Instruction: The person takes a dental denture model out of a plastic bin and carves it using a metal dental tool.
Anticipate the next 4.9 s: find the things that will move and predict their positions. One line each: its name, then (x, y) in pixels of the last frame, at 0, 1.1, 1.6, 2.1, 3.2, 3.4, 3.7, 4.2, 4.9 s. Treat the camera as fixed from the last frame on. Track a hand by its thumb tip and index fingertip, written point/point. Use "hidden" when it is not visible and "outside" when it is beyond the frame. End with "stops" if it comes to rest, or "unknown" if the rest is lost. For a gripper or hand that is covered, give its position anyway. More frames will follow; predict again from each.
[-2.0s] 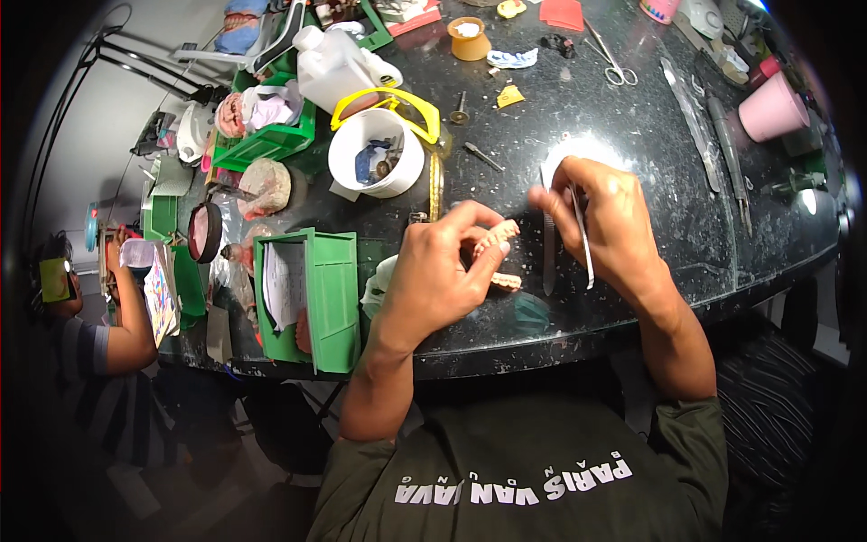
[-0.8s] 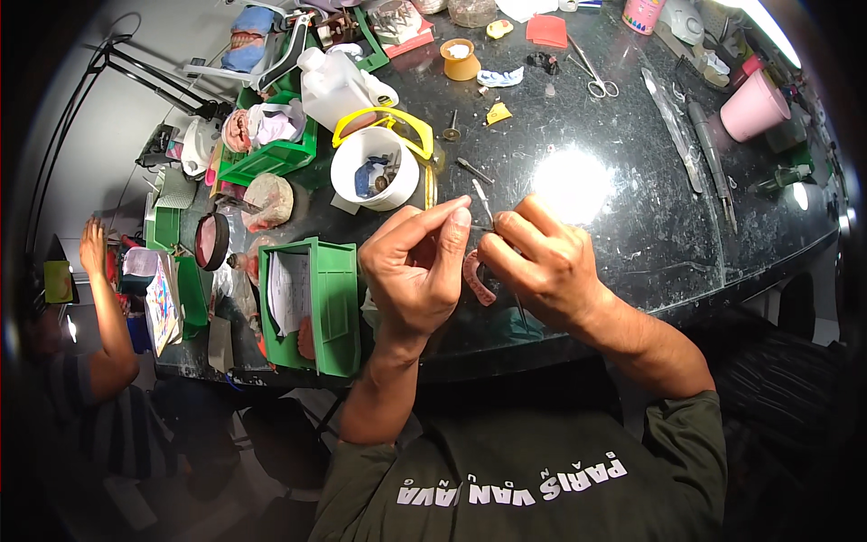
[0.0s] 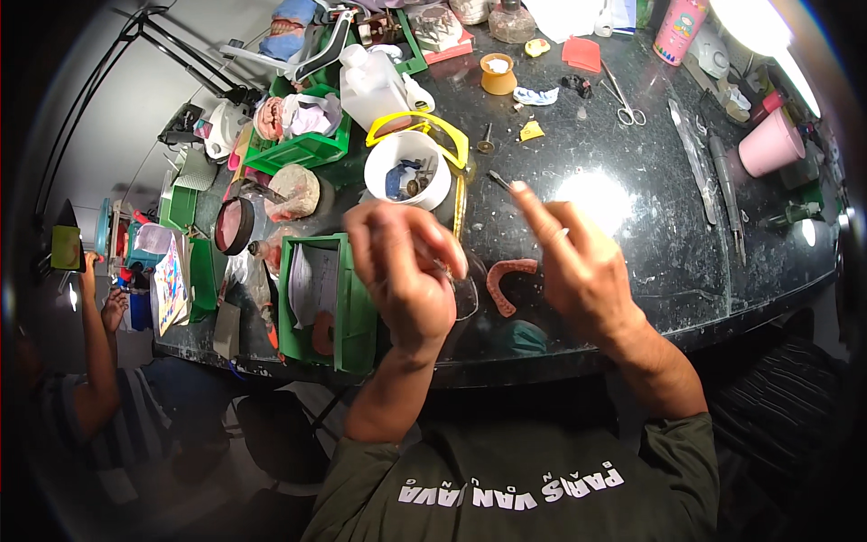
metal dental carver with hooked tip: hidden hidden hidden hidden hidden (473, 192) (476, 261) (561, 237) hidden
slim metal scalpel: (562, 233) (516, 216) (539, 194) (512, 216) (558, 191) (566, 197) (608, 250) hidden hidden
left hand: (392, 207)/(413, 208) (499, 216)/(497, 242) (502, 212)/(498, 241) (491, 212)/(497, 214) (488, 202)/(487, 211) (479, 197)/(502, 202) (433, 191)/(461, 180) (489, 200)/(517, 205) (559, 235)/(545, 232)
right hand: (536, 241)/(509, 191) (525, 233)/(529, 221) (543, 208)/(548, 203) (526, 226)/(530, 220) (568, 200)/(570, 196) (578, 205)/(578, 197) (512, 255)/(504, 197) (596, 247)/(573, 220) (572, 212)/(555, 201)

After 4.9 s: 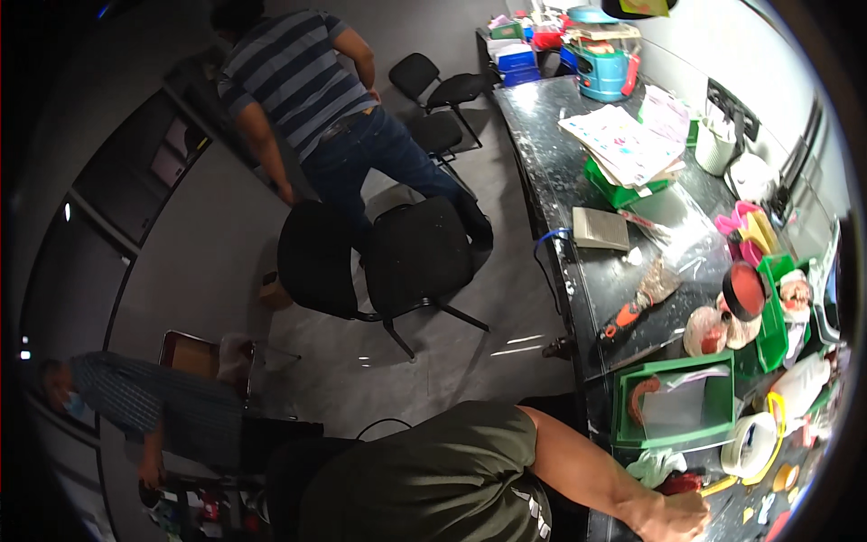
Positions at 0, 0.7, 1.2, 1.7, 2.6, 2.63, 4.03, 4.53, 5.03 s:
left hand: outside/(678, 536) outside/(693, 535) outside/(710, 540) outside/(710, 536) (693, 540)/(721, 525) stops

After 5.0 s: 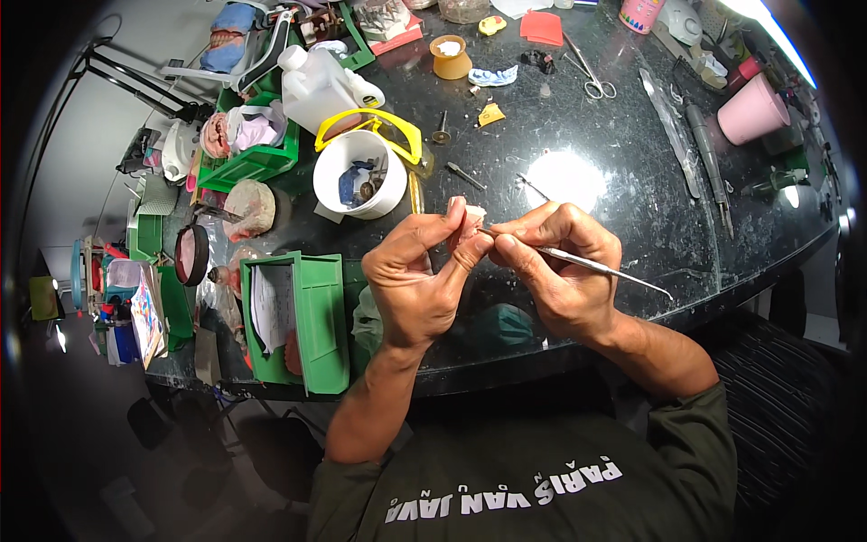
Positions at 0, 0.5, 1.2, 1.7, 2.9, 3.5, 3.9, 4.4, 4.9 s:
pink horseshoe-shaped dental model: (470, 221) (461, 218) (469, 226) (474, 223) (468, 216) (461, 228) (463, 229) (470, 224) (442, 214)
metal dental carver with hooked tip: (574, 260) (576, 256) (576, 247) (576, 255) (579, 255) (575, 265) (578, 257) (582, 265) (533, 173)
left hand: (483, 236)/(468, 202) (481, 237)/(474, 210) (486, 232)/(476, 183) (486, 236)/(476, 185) (480, 231)/(455, 193) (480, 239)/(443, 221) (485, 244)/(446, 223) (486, 243)/(444, 218) (440, 222)/(411, 173)
right hand: (504, 239)/(520, 244) (507, 239)/(524, 248) (507, 230)/(518, 232) (504, 236)/(520, 242) (505, 239)/(517, 235) (502, 236)/(525, 249) (510, 240)/(538, 252) (507, 242)/(529, 252) (539, 219)/(549, 217)

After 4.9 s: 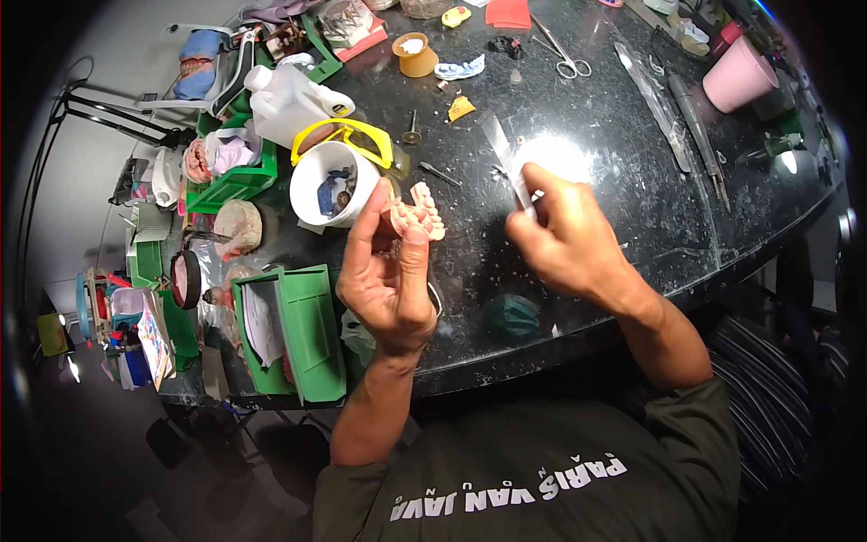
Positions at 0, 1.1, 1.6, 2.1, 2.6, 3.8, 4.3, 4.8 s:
pink horseshoe-shaped dental model: (417, 218) (448, 225) (444, 220) (444, 219) (449, 217) (452, 248) (461, 257) (467, 262)
metal dental carver with hooked tip: (509, 165) (602, 221) (575, 224) (562, 223) (561, 212) (559, 232) (564, 263) (559, 269)
left hand: (415, 226)/(382, 180) (421, 223)/(407, 176) (424, 222)/(404, 175) (433, 226)/(405, 177) (446, 230)/(419, 184) (446, 240)/(435, 208) (452, 243)/(448, 213) (457, 250)/(450, 224)
right hand: (520, 213)/(531, 210) (613, 192)/(538, 229) (520, 200)/(506, 191) (501, 205)/(494, 195) (501, 200)/(492, 197) (480, 227)/(488, 222) (483, 242)/(500, 244) (483, 252)/(495, 252)

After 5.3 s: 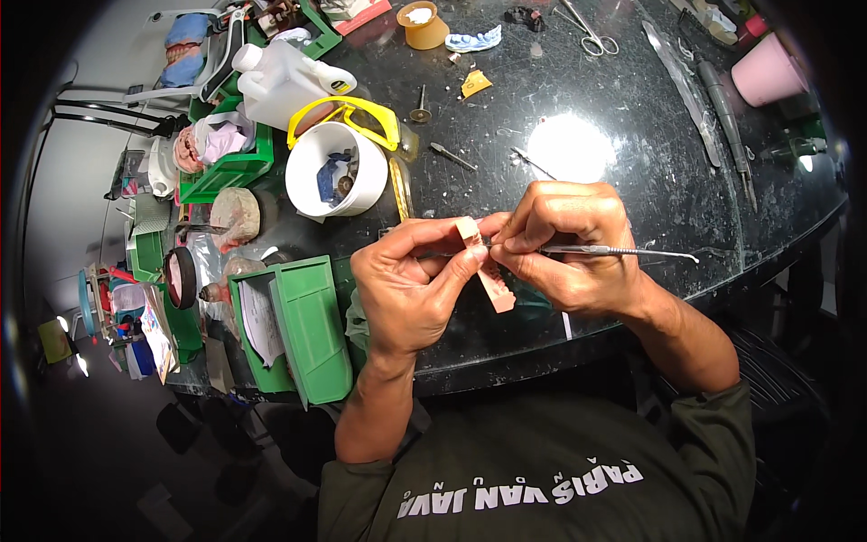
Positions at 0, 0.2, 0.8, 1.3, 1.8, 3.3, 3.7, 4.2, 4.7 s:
pink horseshoe-shaped dental model: (486, 266) (480, 257) (480, 249) (483, 259) (480, 253) (479, 254) (470, 260) (480, 253) (488, 255)
metal dental carver with hooked tip: (591, 251) (592, 249) (585, 248) (585, 254) (587, 254) (592, 265) (594, 255) (587, 240) (583, 225)
left hand: (478, 244)/(472, 220) (473, 239)/(466, 214) (469, 234)/(461, 211) (470, 238)/(462, 222) (473, 242)/(465, 220) (469, 246)/(467, 226) (468, 249)/(453, 187) (469, 231)/(451, 185) (470, 232)/(458, 192)
right hand: (501, 246)/(520, 245) (497, 241)/(514, 243) (498, 229)/(513, 234) (494, 247)/(516, 246) (493, 236)/(516, 240) (495, 254)/(518, 248) (499, 243)/(518, 242) (497, 227)/(511, 234) (499, 220)/(515, 226)

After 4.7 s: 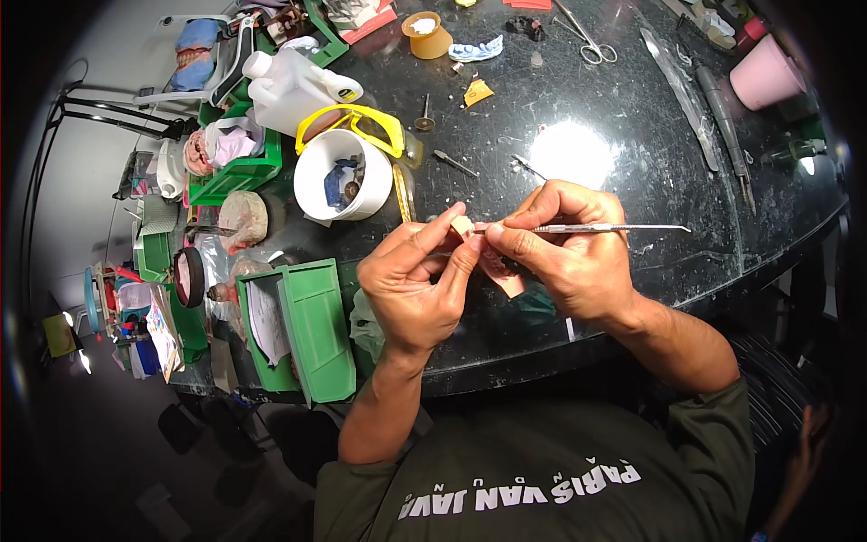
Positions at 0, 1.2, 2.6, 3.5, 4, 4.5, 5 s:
pink horseshoe-shaped dental model: (489, 259) (480, 276) (485, 272) (489, 267) (492, 269) (494, 273) (481, 272)
metal dental carver with hooked tip: (580, 229) (577, 272) (582, 269) (584, 265) (584, 251) (584, 243) (588, 249)
left hand: (472, 236)/(460, 198) (470, 248)/(467, 213) (475, 249)/(473, 210) (477, 251)/(474, 216) (477, 249)/(469, 220) (481, 251)/(473, 223) (474, 248)/(470, 214)
right hand: (499, 224)/(514, 231) (485, 255)/(513, 251) (489, 249)/(517, 250) (492, 243)/(521, 247) stops

